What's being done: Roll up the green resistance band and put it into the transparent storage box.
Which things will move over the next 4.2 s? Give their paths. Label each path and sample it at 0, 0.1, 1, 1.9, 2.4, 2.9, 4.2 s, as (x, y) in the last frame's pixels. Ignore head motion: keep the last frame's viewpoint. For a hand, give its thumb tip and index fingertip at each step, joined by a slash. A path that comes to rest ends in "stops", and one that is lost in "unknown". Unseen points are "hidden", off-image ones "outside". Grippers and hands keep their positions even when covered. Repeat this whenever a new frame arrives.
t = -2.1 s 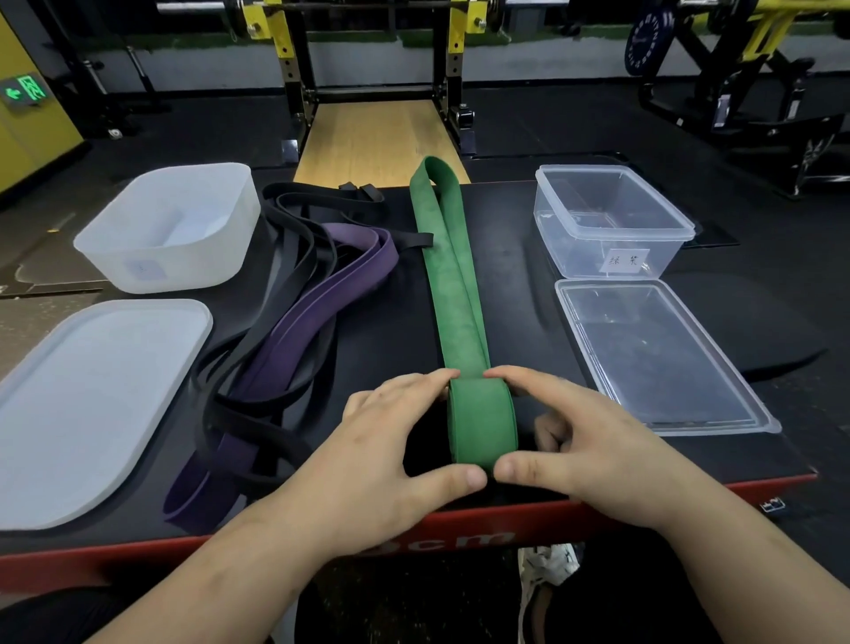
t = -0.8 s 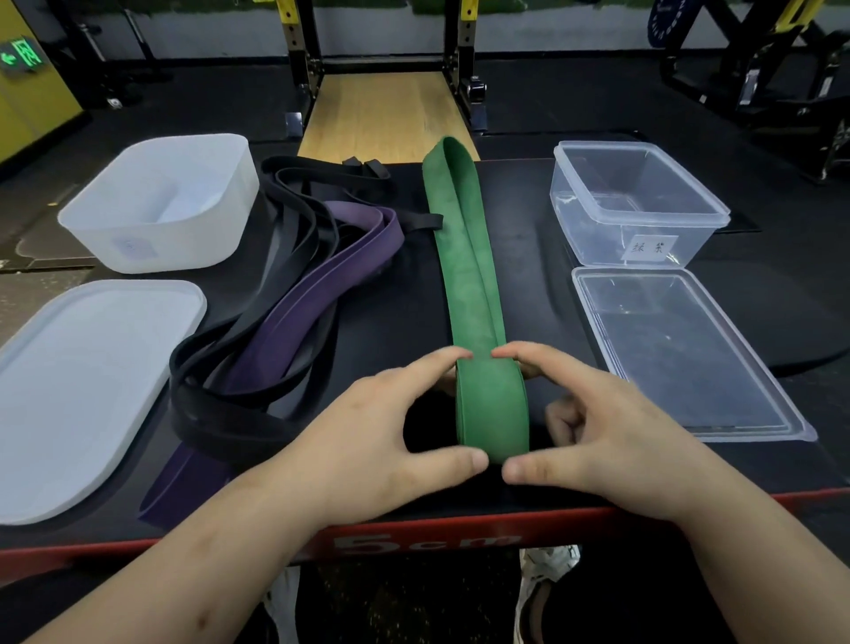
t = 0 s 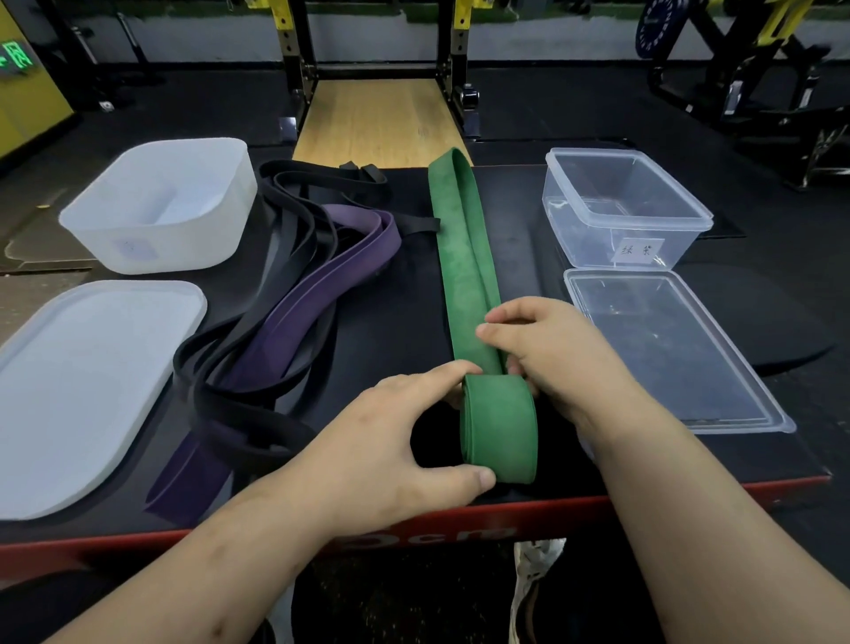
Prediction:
green resistance band: (481, 352) (480, 353) (484, 344) (486, 345) (484, 346) (492, 349) (506, 350)
left hand: (486, 482)/(485, 366) (485, 483)/(484, 366) (488, 465)/(489, 370) (488, 458)/(488, 364) (490, 451)/(478, 351) (501, 454)/(489, 365) (512, 484)/(500, 342)
right hand: (479, 329)/(485, 322) (488, 325)/(491, 308) (476, 260)/(461, 230) (488, 240)/(471, 215) (548, 365)/(510, 340) (553, 435)/(506, 361) (529, 467)/(518, 345)

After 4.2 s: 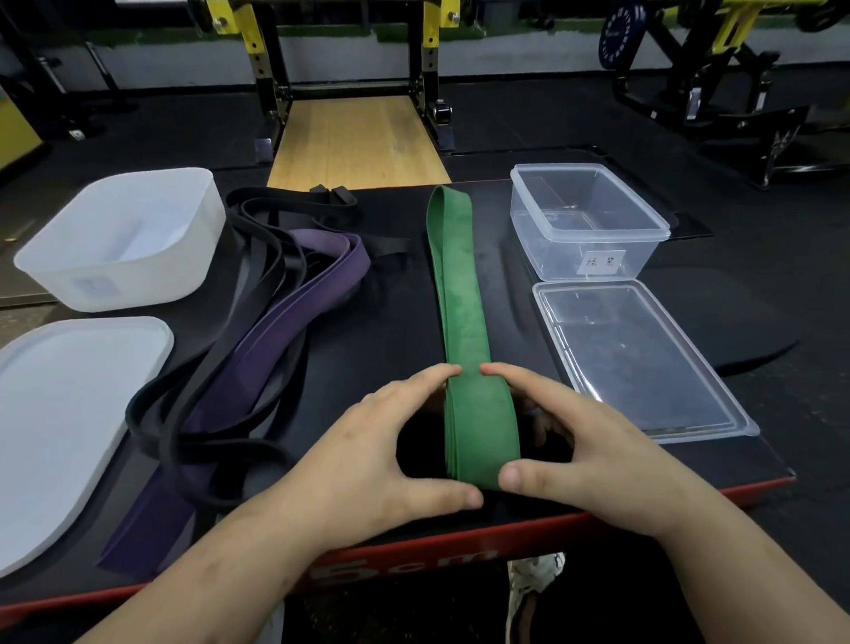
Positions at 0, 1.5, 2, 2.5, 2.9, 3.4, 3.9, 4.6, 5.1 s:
green resistance band: (470, 372) (467, 360) (472, 380) (469, 358) (478, 384) (475, 371) (477, 380) (475, 378) (483, 414)
left hand: (482, 508)/(466, 363) (478, 474)/(455, 332) (480, 494)/(461, 361) (474, 463)/(456, 323) (483, 494)/(466, 357) (479, 487)/(460, 341) (483, 482)/(460, 347) (477, 485)/(456, 334) (486, 520)/(468, 375)
right hand: (496, 491)/(482, 366) (481, 453)/(478, 332) (497, 484)/(483, 365) (484, 446)/(486, 329) (498, 492)/(487, 369) (489, 462)/(488, 339) (493, 481)/(488, 350) (492, 467)/(490, 341) (508, 494)/(489, 382)

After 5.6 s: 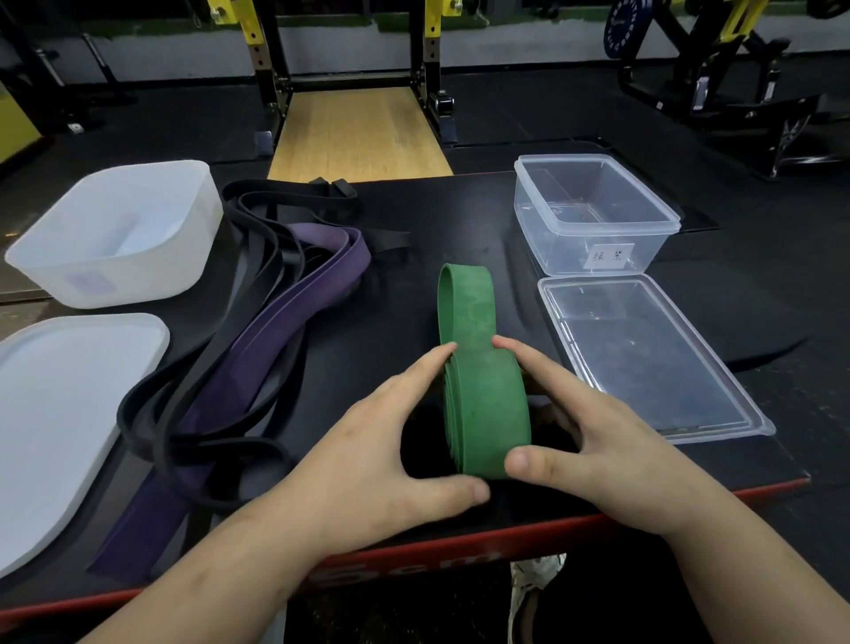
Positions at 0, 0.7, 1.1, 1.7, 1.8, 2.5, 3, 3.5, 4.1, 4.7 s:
green resistance band: (483, 392) (480, 393) (481, 401) (480, 401) (484, 404) (481, 405) (473, 360) (438, 361) (412, 410) (399, 421)
left hand: (488, 497)/(464, 337) (486, 501)/(459, 333) (487, 493)/(458, 342) (482, 503)/(460, 340) (486, 502)/(465, 347) (483, 495)/(458, 339) (477, 382)/(461, 329) (444, 417)/(429, 299) (403, 480)/(434, 336) (391, 487)/(380, 343)
right hand: (499, 470)/(495, 339) (491, 463)/(481, 350) (500, 483)/(486, 351) (498, 459)/(486, 344) (501, 476)/(490, 339) (496, 448)/(483, 340) (499, 311)/(461, 348) (478, 369)/(441, 348) (421, 491)/(426, 311) (404, 508)/(393, 358)

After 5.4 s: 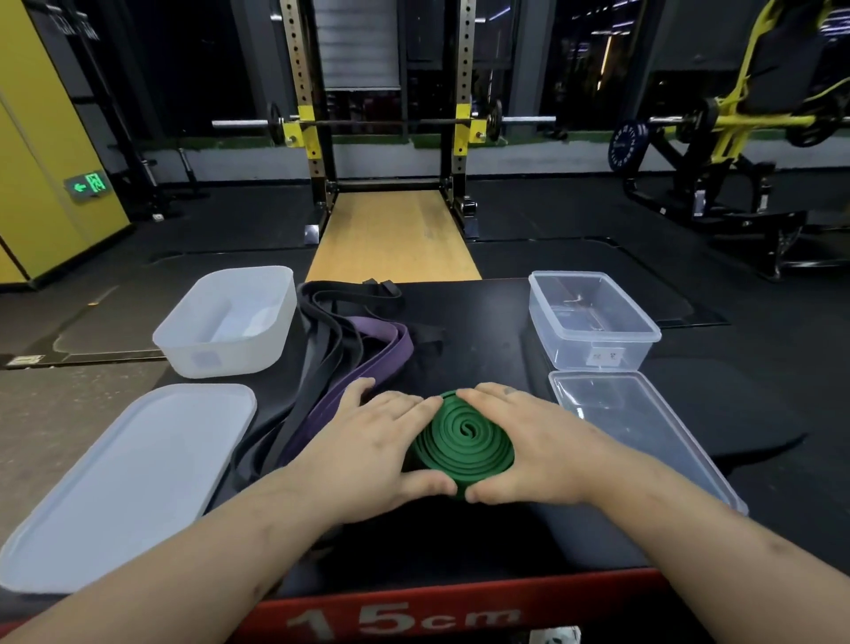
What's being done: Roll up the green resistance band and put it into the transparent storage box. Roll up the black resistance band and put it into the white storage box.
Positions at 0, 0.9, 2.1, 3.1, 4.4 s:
green resistance band: (465, 440) (591, 297) (576, 313) (571, 313) (570, 323)
left hand: (457, 482)/(443, 391) (580, 330)/(571, 306) (586, 339)/(570, 329) (561, 332)/(551, 321) (297, 436)/(293, 435)
right hand: (466, 498)/(455, 383) (580, 318)/(580, 277) (562, 329)/(592, 320) (586, 315)/(600, 323) (360, 470)/(361, 449)

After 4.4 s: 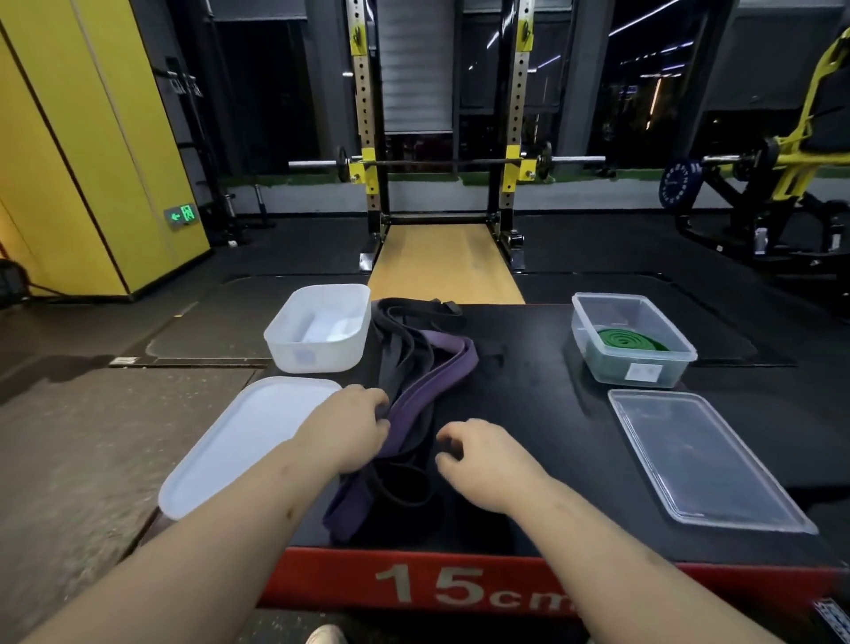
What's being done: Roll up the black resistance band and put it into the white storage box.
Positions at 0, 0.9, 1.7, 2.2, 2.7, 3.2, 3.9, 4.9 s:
black resistance band: (396, 385) (385, 389) (433, 395) (456, 400) (478, 383) (480, 396) (482, 322) (523, 325)
left hand: (386, 421)/(383, 420) (361, 412)/(375, 406) (363, 385)/(367, 393) (459, 372)/(468, 372) (473, 414)/(499, 398) (470, 339)/(476, 340) (482, 310)/(494, 322) (490, 343)/(501, 355)
right hand: (440, 453)/(437, 438) (364, 504)/(378, 470) (443, 413)/(423, 409) (464, 441)/(453, 427) (486, 346)/(464, 354) (490, 400)/(469, 398) (470, 270)/(476, 275) (522, 266)/(511, 269)

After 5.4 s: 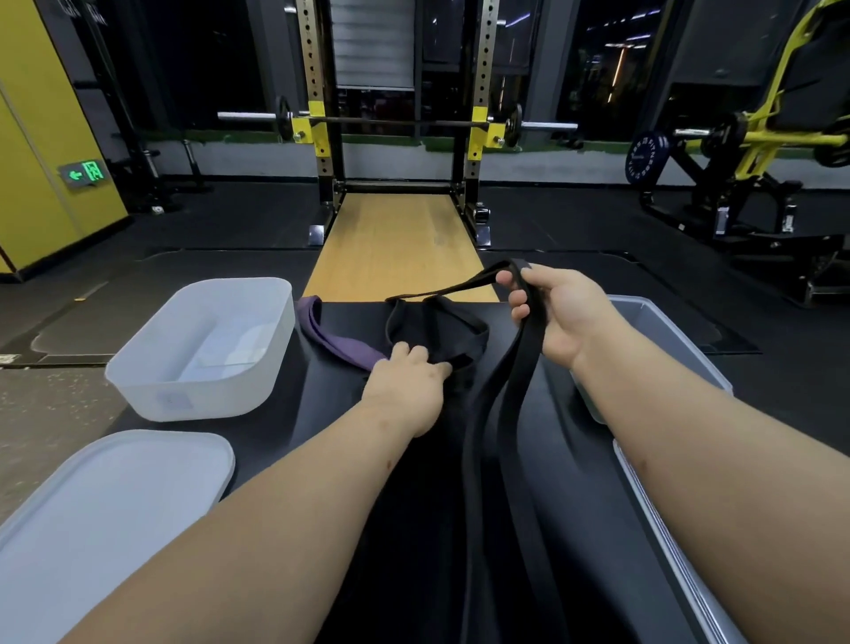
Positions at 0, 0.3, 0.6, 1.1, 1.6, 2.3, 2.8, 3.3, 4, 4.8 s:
black resistance band: (523, 365) (524, 365) (523, 376) (531, 414) (470, 399) (511, 384) (501, 383) (513, 400) (543, 483) (559, 569)
purple resistance band: (359, 355) (313, 330) (317, 328) (405, 352) (405, 352) (405, 352) (405, 352) (297, 386) (230, 492) (230, 492)
thin black strap with buckle: (432, 325) (380, 310) (379, 315) (397, 325) (397, 325) (397, 325) (397, 325) (389, 339) (299, 601) (299, 601)
left hand: (428, 384)/(444, 363) (355, 372)/(326, 322) (374, 380)/(346, 341) (484, 355)/(490, 366) (487, 346)/(495, 337) (513, 345)/(525, 355) (477, 342)/(484, 368) (425, 378)/(426, 377) (570, 457)/(592, 467) (621, 628)/outside
right hand: (522, 274)/(506, 272) (549, 273)/(535, 258) (554, 297)/(553, 279) (519, 367)/(497, 354) (501, 314)/(492, 342) (488, 312)/(486, 313) (500, 337)/(490, 340) (513, 337)/(502, 352) (526, 375)/(524, 345) (529, 487)/(531, 497)

